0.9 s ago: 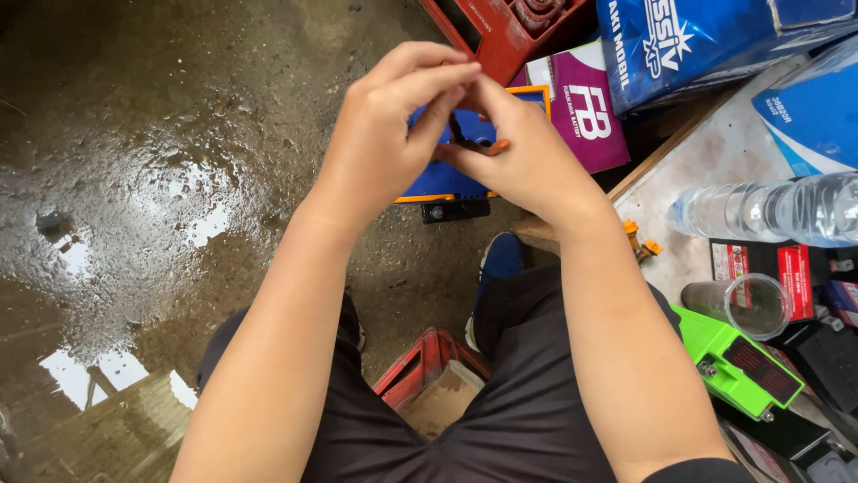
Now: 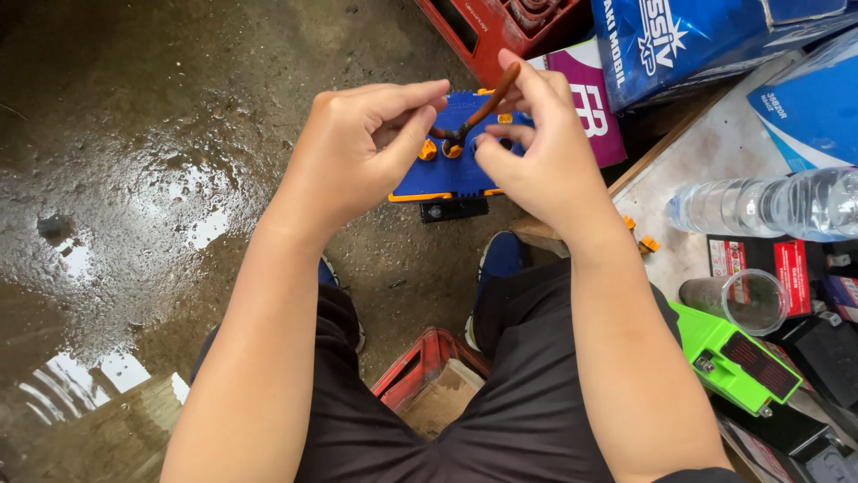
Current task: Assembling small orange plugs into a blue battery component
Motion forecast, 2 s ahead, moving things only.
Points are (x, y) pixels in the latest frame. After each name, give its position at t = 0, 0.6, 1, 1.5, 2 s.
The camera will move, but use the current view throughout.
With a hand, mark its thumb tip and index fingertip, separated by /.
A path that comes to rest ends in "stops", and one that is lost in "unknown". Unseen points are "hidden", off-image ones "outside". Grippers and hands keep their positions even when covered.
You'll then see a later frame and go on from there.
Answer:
pliers with orange-brown handles: (468, 126) (458, 138) (457, 130) (467, 106) (441, 105)
left hand: (425, 119)/(441, 87) (458, 102)/(448, 20) (427, 98)/(444, 70) (455, 152)/(464, 107) (466, 135)/(432, 9)
right hand: (484, 141)/(501, 57) (434, 160)/(450, 58) (469, 128)/(484, 91) (496, 131)/(473, 47) (476, 136)/(442, 70)

